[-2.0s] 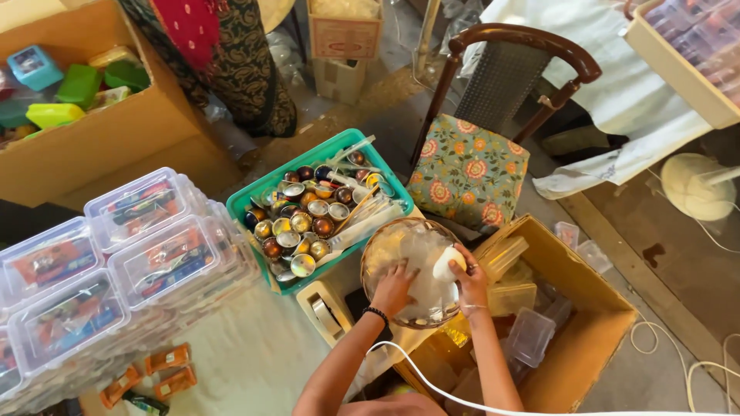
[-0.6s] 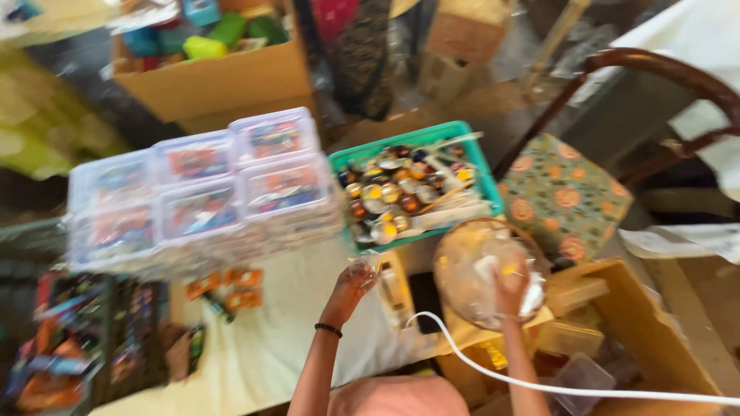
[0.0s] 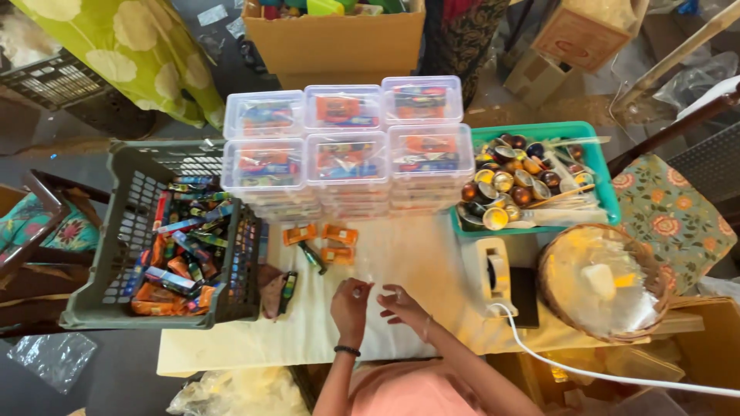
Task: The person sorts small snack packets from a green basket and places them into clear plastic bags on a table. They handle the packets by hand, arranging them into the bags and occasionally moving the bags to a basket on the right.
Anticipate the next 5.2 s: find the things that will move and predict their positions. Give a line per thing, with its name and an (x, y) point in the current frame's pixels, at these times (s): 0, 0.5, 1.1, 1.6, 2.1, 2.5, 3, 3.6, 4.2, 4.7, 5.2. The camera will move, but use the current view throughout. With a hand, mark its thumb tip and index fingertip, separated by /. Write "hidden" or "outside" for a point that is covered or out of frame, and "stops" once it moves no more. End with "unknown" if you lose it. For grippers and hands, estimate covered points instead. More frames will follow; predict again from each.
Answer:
small clear plastic bag: (370, 287) (327, 281) (334, 287) (338, 287) (345, 284) (331, 288) (312, 295) (321, 293) stops
orange packet: (336, 254) (336, 254) (352, 273) (374, 283) (371, 292) (341, 288) (313, 294) (320, 289) (318, 286) (328, 279) (323, 280)
dark green bottle-shaped sachet: (312, 257) (312, 257) (312, 257) (312, 257) (312, 257) (312, 257) (312, 257) (394, 298) (347, 313) (321, 291) (319, 299)
left hand: (369, 284)/(364, 285) (339, 300)/(333, 301) (341, 305)/(333, 307) (344, 300)/(343, 302) (345, 300)/(341, 297) (340, 308)/(337, 301) (337, 313)/(332, 308) (329, 320)/(314, 299) (330, 311)/(325, 312) (331, 317)/(326, 307) (333, 319)/(326, 313)
right hand: (383, 295)/(382, 291) (350, 282)/(352, 283) (359, 282)/(353, 268) (376, 290)/(384, 284) (375, 290)/(379, 293) (351, 289)/(356, 288) (324, 263)/(326, 251) (399, 288)/(405, 282) (355, 310)/(352, 308) (346, 304)/(348, 299) (341, 314)/(338, 307)

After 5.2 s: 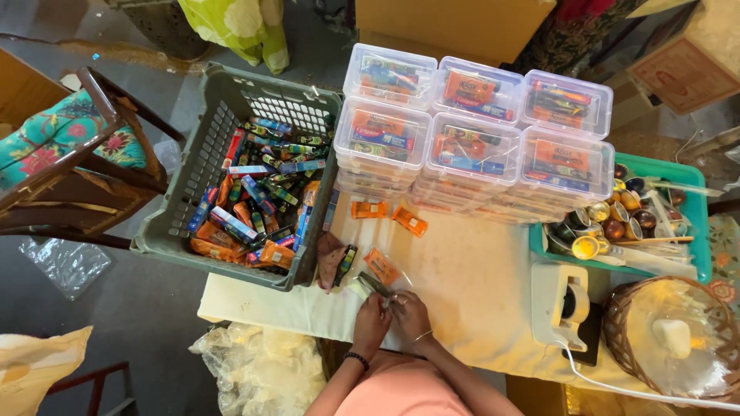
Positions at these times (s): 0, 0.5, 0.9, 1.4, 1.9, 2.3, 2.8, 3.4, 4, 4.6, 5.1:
small clear plastic bag: (379, 274) (378, 274) (379, 272) (381, 273) (381, 273) (381, 273) (381, 273) (381, 273) (381, 278) (377, 278) (414, 292)
orange packet: (382, 266) (382, 265) (382, 265) (385, 265) (385, 265) (385, 265) (385, 265) (385, 265) (384, 268) (378, 267) (405, 278)
dark green bottle-shaped sachet: (373, 284) (374, 277) (371, 274) (376, 278) (376, 278) (376, 278) (376, 278) (376, 278) (376, 280) (372, 280) (413, 296)
black and yellow bottle-shaped sachet: (346, 263) (349, 251) (402, 296) (410, 306) (454, 268) (459, 261) stops
small blue and red toothpaste box: (331, 209) (331, 209) (331, 209) (331, 209) (331, 209) (343, 213) (452, 299) (457, 316) (399, 305) (382, 291) (445, 313)
orange packet: (369, 210) (369, 210) (369, 210) (369, 210) (370, 216) (376, 212) (386, 222) stops
left hand: (387, 309)/(381, 301) (352, 256)/(343, 245) (396, 298)/(399, 298) (393, 304)/(380, 309) (353, 236)/(347, 219) (352, 219)/(346, 202) (342, 227)/(341, 220) (342, 248)/(335, 235) (372, 303)/(381, 312) (376, 318)/(377, 311) (415, 304)/(416, 305)
right hand: (394, 305)/(393, 297) (413, 307)/(412, 302) (418, 310)/(416, 297) (424, 312)/(422, 304) (459, 296)/(475, 281) (455, 316)/(456, 304) (459, 299)/(457, 291) (460, 319)/(465, 309) (405, 310)/(403, 302) (431, 327)/(426, 319) outside

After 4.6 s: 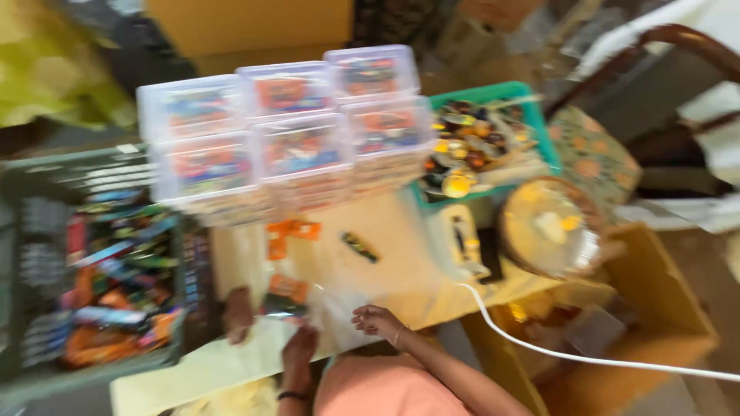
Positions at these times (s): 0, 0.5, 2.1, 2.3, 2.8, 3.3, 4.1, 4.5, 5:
small clear plastic bag: (287, 300) (326, 296) (339, 304) (328, 305) (308, 308) (274, 346) (339, 275) (337, 279) (335, 294)
orange packet: (288, 288) (317, 286) (338, 292) (331, 292) (319, 297) (288, 334) (345, 284) (341, 287) (341, 303)
dark green bottle-shaped sachet: (283, 304) (329, 300) (342, 309) (329, 309) (305, 310) (267, 348) hidden hidden hidden
small blue and red toothpaste box: (283, 315) (333, 309) (335, 318) (319, 319) (295, 314) (261, 352) (339, 264) (338, 266) (329, 283)
clear lidded plastic box: hidden hidden hidden (551, 353) (392, 308) (334, 282) (339, 291) (335, 291) (333, 293)
left hand: (312, 334)/(311, 326) (345, 302)/(347, 303) (331, 324)/(339, 326) (314, 328)/(317, 326) (307, 315)/(307, 319) (273, 359)/(270, 359) (333, 282)/(331, 272) (323, 285)/(327, 273) (295, 290)/(303, 273)
right hand: (364, 318)/(358, 313) (544, 346)/(543, 338) unknown

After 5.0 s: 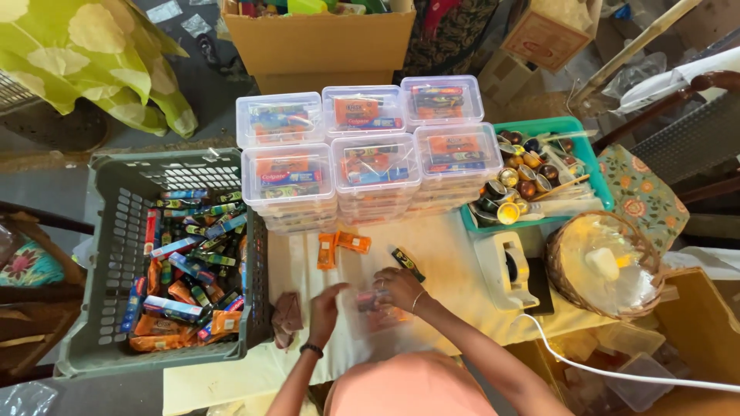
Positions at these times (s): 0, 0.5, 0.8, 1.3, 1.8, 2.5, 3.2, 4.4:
small clear plastic bag: (382, 310) (382, 310) (384, 310) (359, 291) (276, 110) (266, 89) stops
orange packet: (387, 319) (387, 319) (390, 319) (346, 300) (270, 102) (258, 78) stops
small blue and red toothpaste box: (375, 299) (375, 299) (376, 298) (374, 283) (283, 122) (272, 100) stops
clear lidded plastic box: (379, 310) (380, 312) (383, 310) (359, 289) (283, 107) (268, 82) stops
bunch of dark bottle-shaped sachets: hidden hidden hidden hidden hidden (224, 203) (192, 217) (376, 245)
left hand: (343, 303)/(353, 287) (357, 308)/(356, 301) (360, 307)/(355, 295) (363, 310)/(337, 294) (236, 80)/(240, 84) (244, 215)/(235, 191) (220, 222)/(205, 219) (186, 224)/(155, 198)
right hand: (379, 304)/(375, 289) (393, 294)/(391, 293) (389, 296)/(391, 295) (390, 298)/(392, 284) (398, 307)/(396, 283) (407, 314)/(407, 310) (390, 307)/(396, 314) (390, 296)/(392, 309)

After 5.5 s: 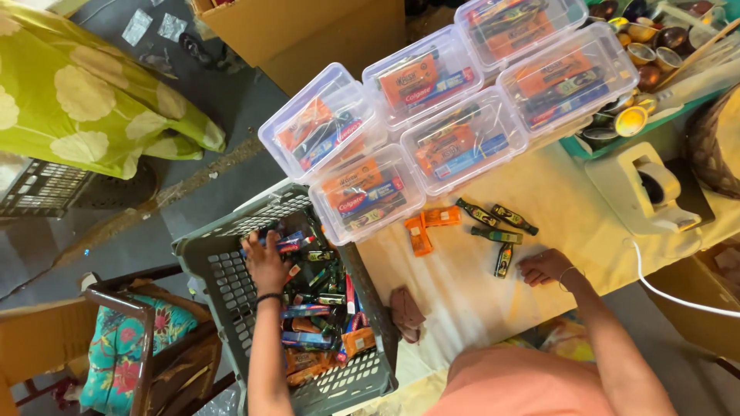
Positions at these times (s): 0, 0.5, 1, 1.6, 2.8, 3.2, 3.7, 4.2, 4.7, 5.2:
bunch of small toothpaste boxes: (281, 242) (270, 242) (285, 249) (292, 297) (355, 339) (350, 353) (427, 278) (447, 291) stops
bunch of orange packets: hidden hidden hidden hidden hidden hidden hidden (330, 239) (343, 275) (327, 268)
left hand: (286, 257)/(272, 231) (278, 249)/(257, 226) (282, 254)/(267, 240) (300, 290)/(319, 277) (364, 330)/(366, 314) (348, 331)/(368, 322) (326, 265)/(347, 260) (331, 253)/(315, 224) (359, 306)/(355, 264) (335, 277)/(327, 271)

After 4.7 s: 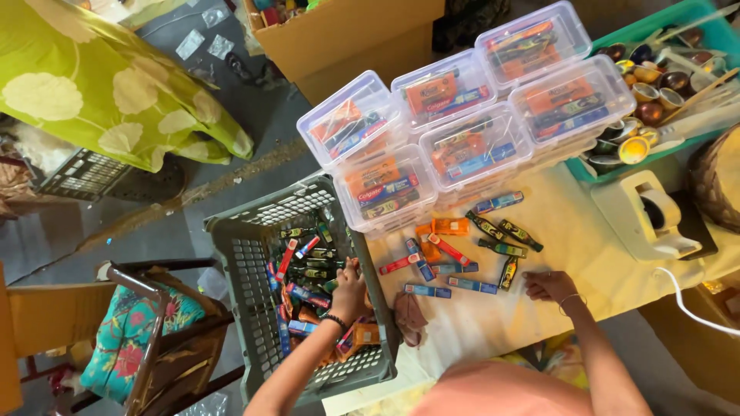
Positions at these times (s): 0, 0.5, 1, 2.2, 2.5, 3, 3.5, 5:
bunch of orange packets: (353, 277) (339, 267) (389, 281) (459, 255) stops
bunch of orange packets: hidden hidden (352, 372) (352, 372) (358, 348) (331, 370) (336, 329) outside
left hand: (366, 306)/(366, 264) (346, 273)/(339, 266) (390, 294)/(373, 266) (375, 334)/(371, 283) (388, 332)/(386, 309) (343, 351)/(344, 348) (344, 321)/(349, 302) (433, 271)/(424, 248)
right hand: (527, 273)/(528, 285) (528, 274)/(531, 284) (531, 281)/(535, 293) (543, 286)/(545, 298) (547, 286)/(545, 295) (539, 286)/(543, 298) (541, 285)/(542, 296) (537, 279)/(541, 293)

